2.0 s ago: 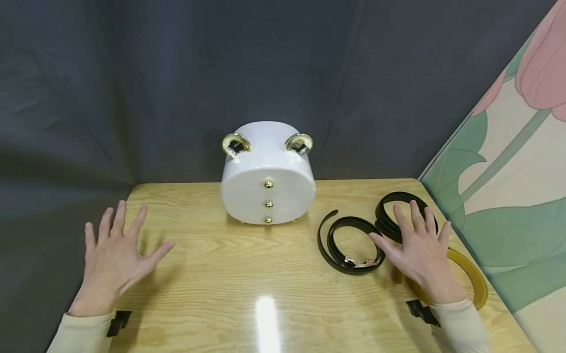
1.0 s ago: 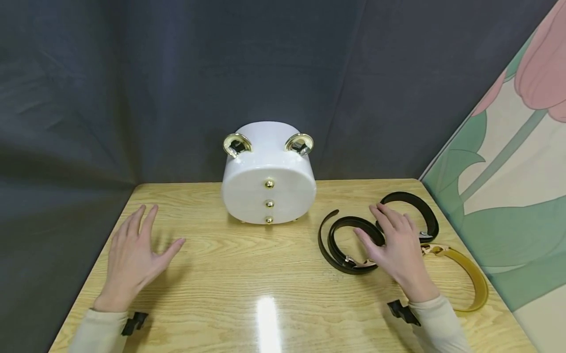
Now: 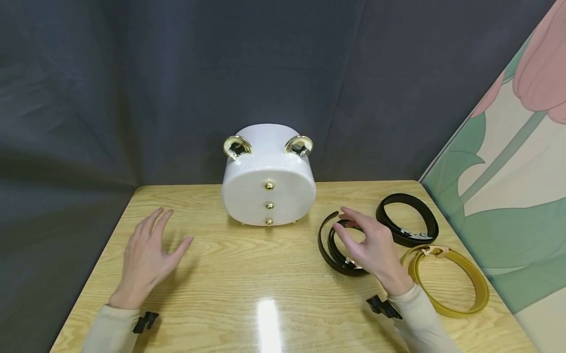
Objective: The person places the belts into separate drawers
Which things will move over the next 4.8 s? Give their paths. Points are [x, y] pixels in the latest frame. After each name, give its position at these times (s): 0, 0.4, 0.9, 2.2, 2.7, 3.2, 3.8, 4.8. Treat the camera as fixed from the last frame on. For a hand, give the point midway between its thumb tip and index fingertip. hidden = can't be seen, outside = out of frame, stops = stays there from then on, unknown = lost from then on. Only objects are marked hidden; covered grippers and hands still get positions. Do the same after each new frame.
white arched top drawer with gold knob: [269, 182] [269, 182] [269, 182] [269, 182] [269, 182] [269, 183] [269, 186] [268, 194]
left hand: [188, 226] [194, 224] [204, 222] [229, 206] [231, 193] [238, 192] stops
right hand: [345, 219] [329, 216] [309, 213] [280, 191] [273, 188] [273, 186] [273, 191] [274, 208]

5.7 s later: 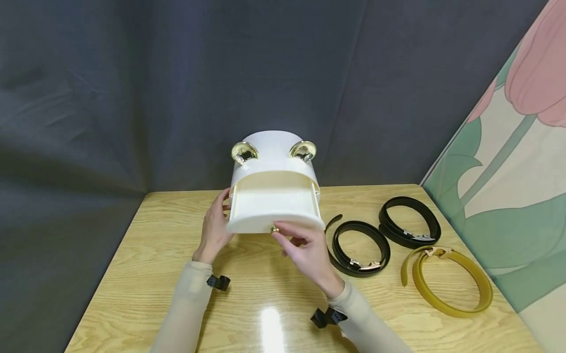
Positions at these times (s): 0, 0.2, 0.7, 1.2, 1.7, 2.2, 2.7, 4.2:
right hand: [280, 232] [280, 235] [281, 236] [282, 236] [294, 233] [329, 225] [338, 222] [336, 240]

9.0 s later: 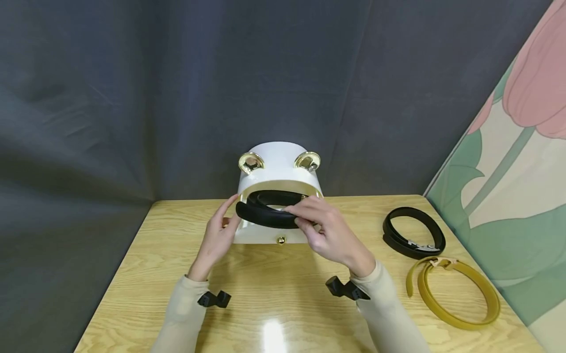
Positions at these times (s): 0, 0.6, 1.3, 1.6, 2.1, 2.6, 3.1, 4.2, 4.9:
right hand: [297, 216] [301, 212] [298, 213] [302, 214] [303, 217] [301, 223] [292, 227] [304, 224] [285, 246]

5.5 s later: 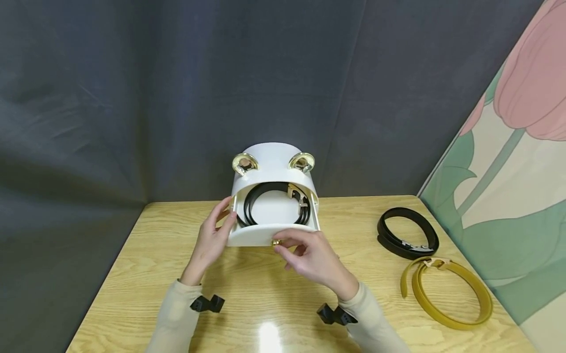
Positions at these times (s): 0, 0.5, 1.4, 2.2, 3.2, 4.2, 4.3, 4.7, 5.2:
white arched top drawer with gold knob: [275, 222] [274, 221] [274, 218] [275, 211] [276, 208] [276, 203] [276, 203] [275, 200] [274, 196]
right hand: [279, 248] [279, 246] [279, 237] [282, 225] [281, 217] [280, 208] [280, 207] [281, 204] [280, 199]

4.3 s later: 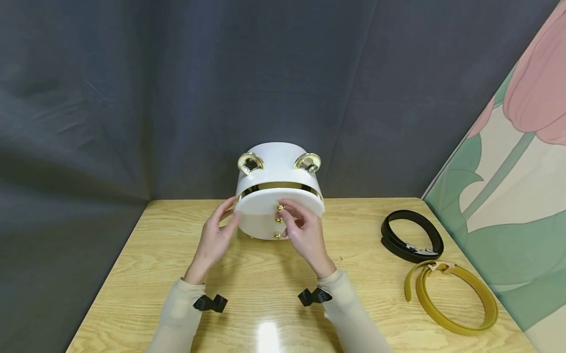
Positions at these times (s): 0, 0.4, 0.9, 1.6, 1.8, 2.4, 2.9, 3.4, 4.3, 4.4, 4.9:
right hand: [285, 207] [286, 204] [285, 199] [288, 198] [288, 198] [297, 212] [286, 219] [285, 220] [285, 228] [285, 229] [285, 237]

